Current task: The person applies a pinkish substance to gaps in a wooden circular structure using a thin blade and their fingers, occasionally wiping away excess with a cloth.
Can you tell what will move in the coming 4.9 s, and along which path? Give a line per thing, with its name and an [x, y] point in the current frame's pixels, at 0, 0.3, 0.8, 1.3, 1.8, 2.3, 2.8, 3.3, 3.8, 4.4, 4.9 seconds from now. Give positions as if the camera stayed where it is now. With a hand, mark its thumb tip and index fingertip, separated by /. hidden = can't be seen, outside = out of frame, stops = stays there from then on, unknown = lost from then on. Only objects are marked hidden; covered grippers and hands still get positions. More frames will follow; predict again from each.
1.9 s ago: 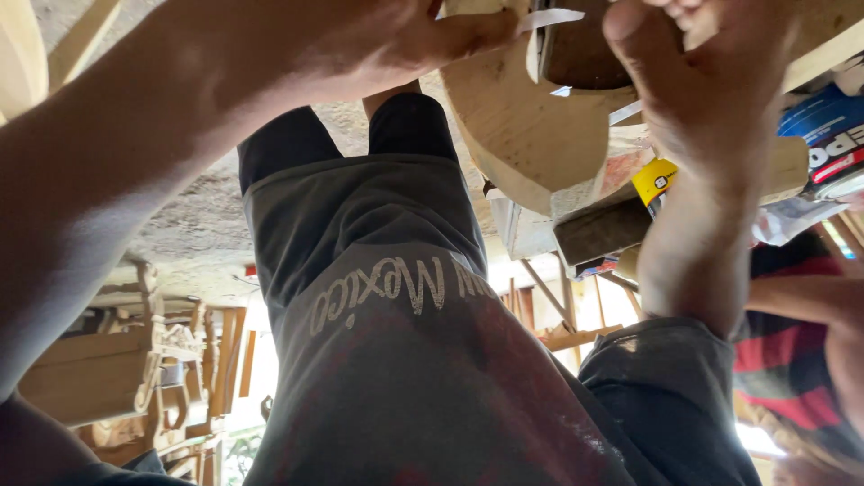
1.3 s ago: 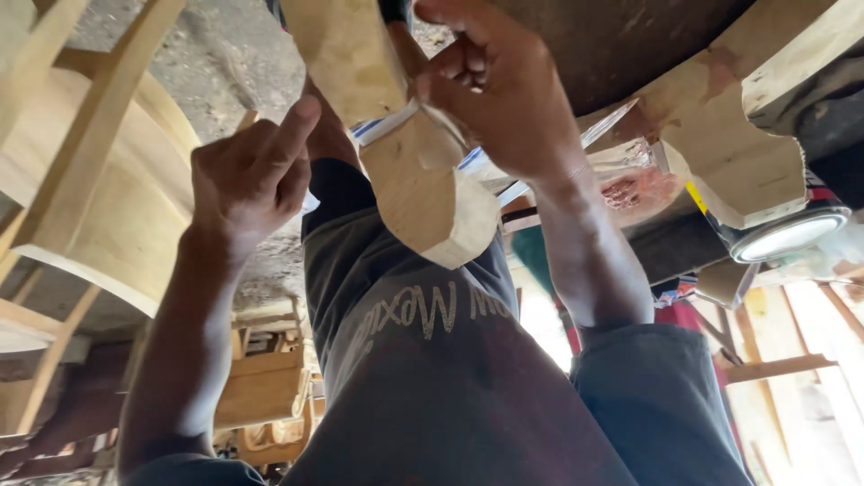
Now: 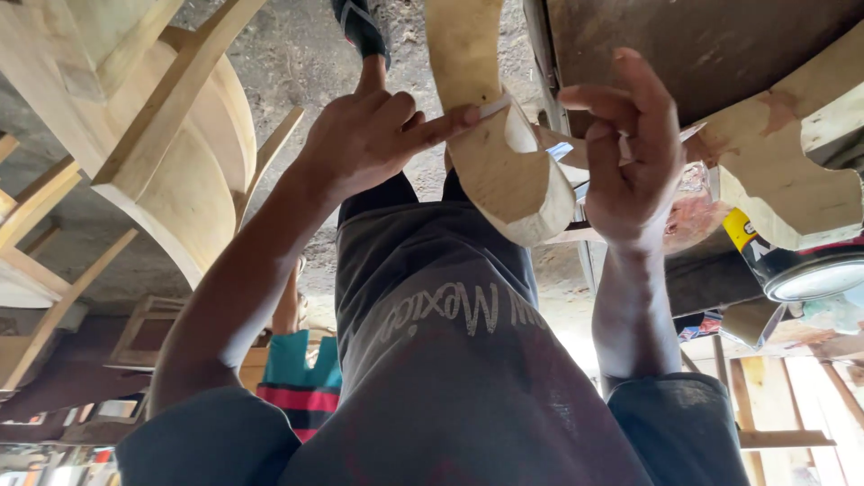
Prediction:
crumpled white and red plastic packet: hidden hidden [397, 146] [408, 125] [426, 175] [424, 160] hidden hidden hidden hidden [391, 215]
left hand: [423, 117]/[474, 113] [415, 116]/[456, 106] [437, 96]/[417, 70] [430, 34]/[423, 16] [444, 99]/[413, 78] [430, 86]/[439, 80] unknown
right hand: [607, 125]/[628, 67] [631, 126]/[671, 73] [610, 132]/[668, 74] [639, 166]/[714, 122] [681, 129]/[777, 71] [667, 167]/[767, 111] [678, 188]/[777, 154] [499, 165]/[526, 130] [486, 141]/[519, 91] [473, 158]/[504, 129] [508, 283]/[526, 242]

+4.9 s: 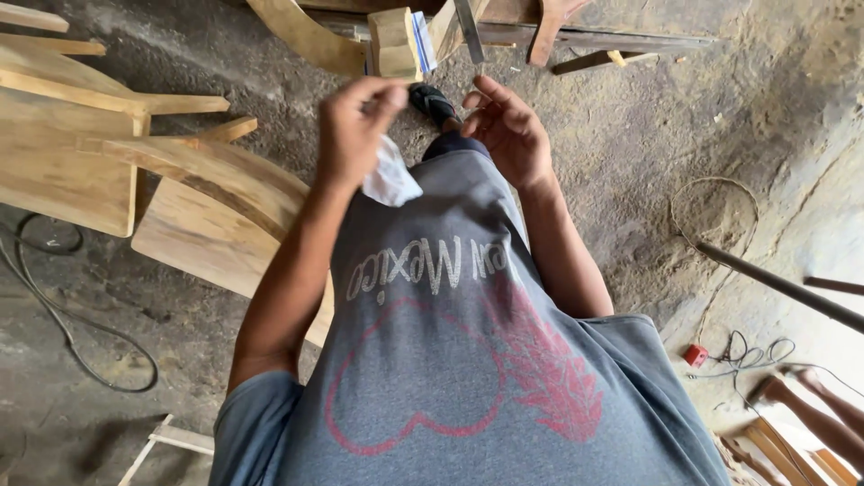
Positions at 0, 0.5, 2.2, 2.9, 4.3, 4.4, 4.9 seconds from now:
circular wooden frame: [365, 38] [365, 38] [365, 38] outside outside outside outside
wooden paddle with pink putty: [553, 22] [553, 22] [553, 22] [553, 22] outside outside outside
thin-bladed knife: [468, 30] [468, 30] [468, 30] [468, 30] [610, 21] [633, 26] [735, 57]
crumpled white and red plastic packet: [389, 175] [393, 152] [321, 227] [263, 58] [375, 151] [400, 151] [522, 70]
left hand: [401, 93]/[400, 84] [380, 76]/[373, 57] [288, 176]/[271, 177] outside/[229, 2] [340, 88]/[356, 90] [367, 87]/[389, 86] [502, 16]/[513, 7]
right hand: [509, 113]/[479, 79] [632, 58]/[623, 51] unknown

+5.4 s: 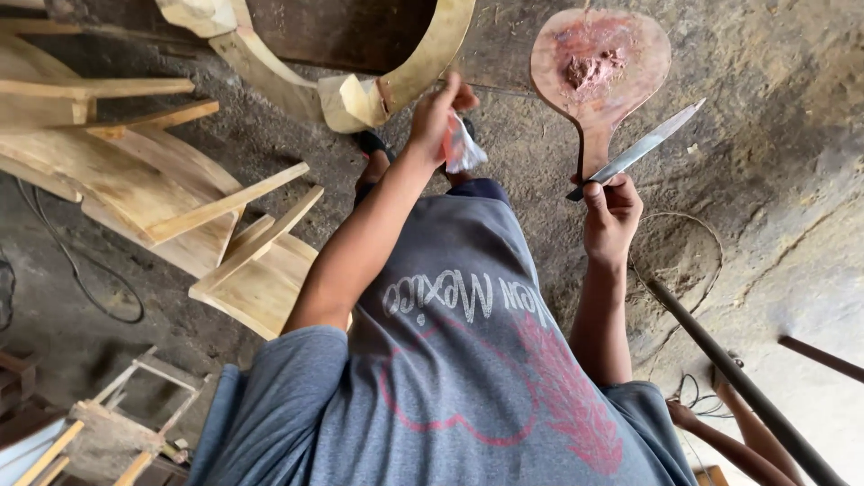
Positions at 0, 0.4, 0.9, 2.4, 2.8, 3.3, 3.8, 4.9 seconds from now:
circular wooden frame: [331, 61] [310, 73] [310, 73] [310, 73] [310, 73] [310, 73] [310, 73] hidden
wooden paddle with pink putty: [599, 70] [489, 38] [217, 92] [275, 100] [269, 122] [217, 156] [200, 170] [219, 181]
thin-bladed knife: [640, 149] [553, 137] [491, 59] hidden [402, 154] [378, 69] [390, 73] hidden
crumpled white and red plastic packet: [460, 146] [441, 225] [266, 239] [295, 275] [303, 282] [289, 290] [282, 290] [290, 289]
left hand: [452, 75]/[465, 80] [484, 164]/[506, 149] [237, 152]/[258, 138] [283, 199]/[301, 211] [286, 211]/[299, 216] [253, 224]/[269, 228] [242, 229]/[258, 232] [248, 228]/[263, 231]
right hand: [593, 185]/[596, 181] [505, 183]/[504, 176] [469, 114]/[477, 93] [332, 137]/[311, 131] [375, 160]/[363, 150] [373, 91]/[361, 82] [385, 93]/[382, 91] [391, 87]/[370, 79]

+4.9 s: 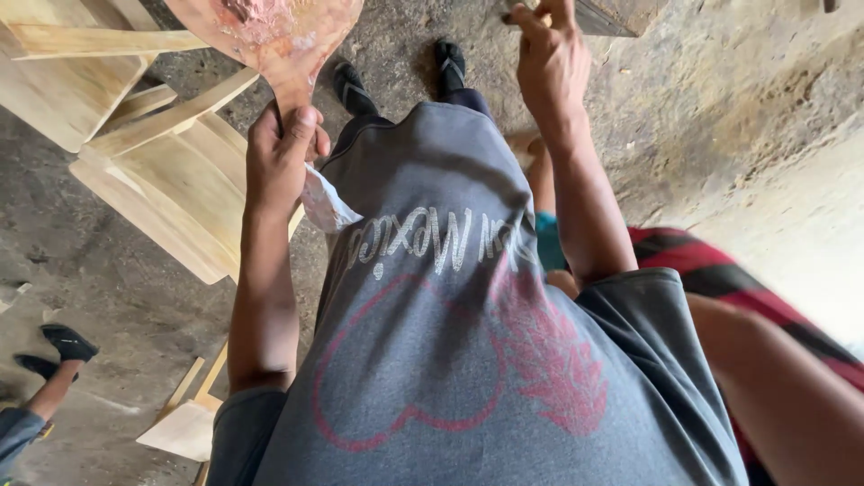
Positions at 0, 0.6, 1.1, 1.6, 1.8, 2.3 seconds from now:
wooden paddle with pink putty: [270, 24] [273, 32] [260, 38] [263, 41] [257, 44] [225, 40]
left hand: [308, 108]/[315, 118] [306, 111]/[312, 122] [297, 113]/[305, 127] [296, 113]/[303, 124] [294, 115]/[300, 127] [285, 126]/[293, 132]
right hand: [527, 28]/[515, 7] [508, 28]/[501, 19] [517, 25]/[499, 2] unknown

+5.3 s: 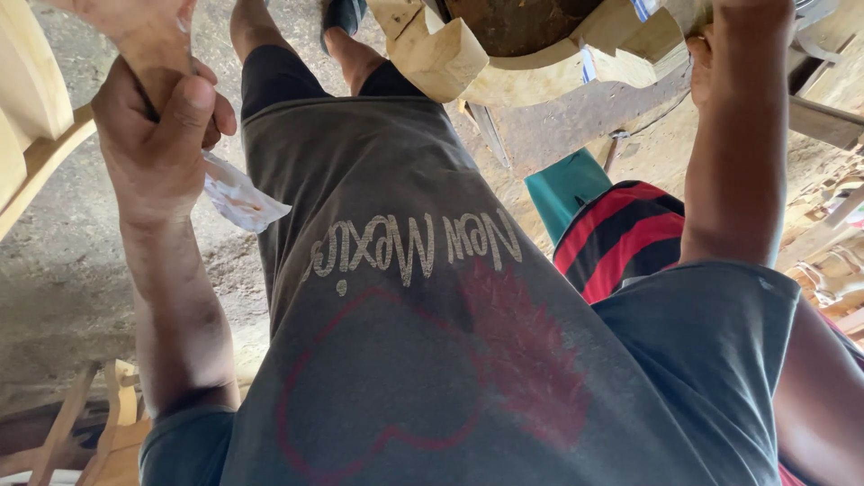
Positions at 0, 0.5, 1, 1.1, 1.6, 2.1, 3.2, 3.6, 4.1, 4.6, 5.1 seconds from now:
wooden paddle with pink putty: [135, 20] [126, 25] outside outside outside outside outside outside outside outside outside
thin-bladed knife: hidden hidden hidden [518, 45] [468, 95] [490, 71] [498, 108] [496, 123] [486, 107] [483, 99] [493, 107]
crumpled white and red plastic packet: [243, 197] [239, 200] [231, 193] [221, 182] [236, 168] [263, 163] outside outside outside outside outside
left hand: [196, 89]/[205, 95] [189, 95]/[200, 100] [172, 75]/[183, 78] [155, 57]/[171, 66] [184, 29]/[175, 39] [217, 23]/[194, 30] outside outside outside outside outside

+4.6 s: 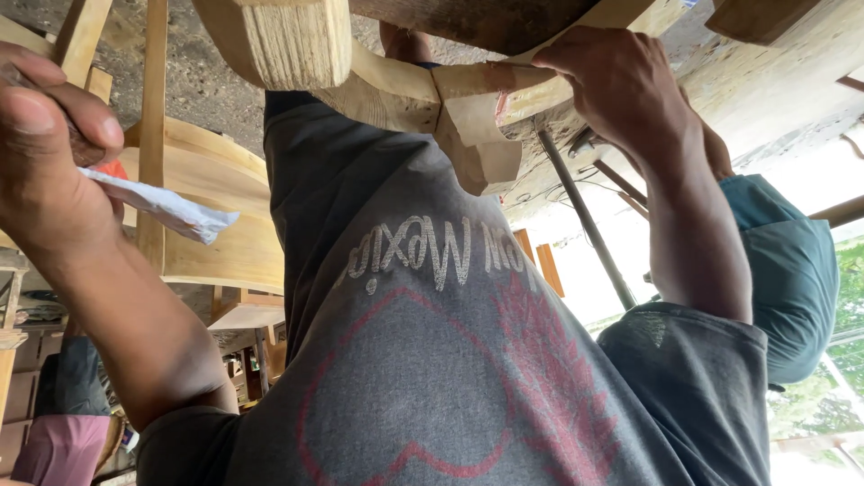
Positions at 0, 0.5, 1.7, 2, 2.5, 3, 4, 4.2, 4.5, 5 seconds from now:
wooden paddle with pink putty: [30, 88] [40, 111] [45, 125] [40, 117] [30, 124] [1, 120] outside outside outside [108, 65]
thin-bladed knife: [520, 63] [532, 79] [499, 68] [492, 53] [492, 56] [512, 34] outside outside [501, 83] [203, 194]
crumpled white and red plastic packet: [162, 204] [161, 208] [162, 214] [167, 214] [155, 213] [146, 216] [199, 278] [208, 290] [236, 279] [236, 322]
left hand: [37, 113]/[67, 106] [38, 125]/[69, 111] [39, 131]/[65, 119] [35, 133]/[58, 119] [4, 129]/[28, 110] outside/[2, 118] [53, 237]/[52, 185] [73, 234]/[63, 187] [167, 188]/[179, 185] [220, 239]/[224, 210]
right hand: [576, 53]/[539, 61] [571, 71]/[557, 71] [537, 57]/[523, 63] [528, 26]/[507, 43] [528, 39]/[515, 50] [542, 8]/[514, 20] outside outside [520, 109]/[513, 107] [313, 210]/[271, 218]

